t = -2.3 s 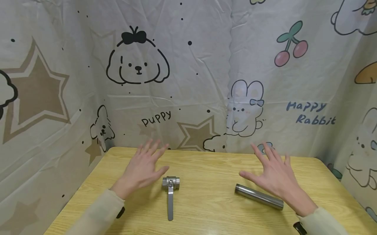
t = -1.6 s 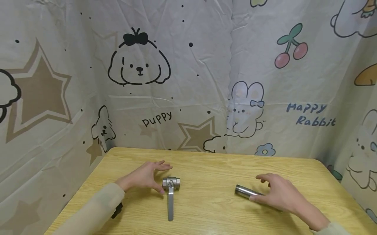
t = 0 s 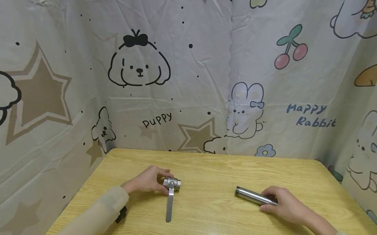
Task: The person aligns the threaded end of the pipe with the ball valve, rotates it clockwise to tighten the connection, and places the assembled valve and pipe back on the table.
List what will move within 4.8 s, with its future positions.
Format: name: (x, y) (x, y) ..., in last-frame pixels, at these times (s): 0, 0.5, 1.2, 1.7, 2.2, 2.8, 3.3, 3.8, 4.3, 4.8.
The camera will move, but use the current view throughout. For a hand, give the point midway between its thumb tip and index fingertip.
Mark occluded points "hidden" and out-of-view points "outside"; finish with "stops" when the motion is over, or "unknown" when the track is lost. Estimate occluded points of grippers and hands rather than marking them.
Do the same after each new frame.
metal ball valve with lever handle: (171, 186) (172, 184) (174, 183) (179, 181) (185, 182) (187, 182) (187, 183) (188, 185) stops
threaded steel pipe: (259, 198) (259, 194) (257, 189) (246, 188) (236, 184) (230, 182) (228, 183) (229, 186) stops
left hand: (172, 184) (173, 181) (173, 180) (178, 178) (185, 179) (186, 180) stops
right hand: (257, 200) (258, 194) (257, 187) (247, 185) (238, 181) (233, 180) (231, 181) (232, 183) (230, 184) (233, 186)

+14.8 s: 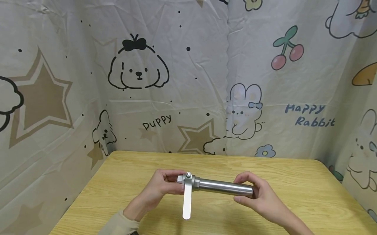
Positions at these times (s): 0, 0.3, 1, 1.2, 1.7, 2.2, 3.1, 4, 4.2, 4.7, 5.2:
threaded steel pipe: (226, 187) (227, 187) (225, 186) (224, 185) (225, 187) (226, 186) (224, 186) (219, 188) (218, 188) (215, 189) (214, 190)
left hand: (187, 179) (188, 180) (186, 178) (186, 178) (187, 179) (187, 179) (187, 180) (186, 181) (186, 181) (185, 184) (184, 186)
right hand: (232, 187) (232, 185) (230, 186) (230, 184) (230, 185) (230, 185) (230, 185) (227, 189) (226, 190) (224, 192) (224, 193)

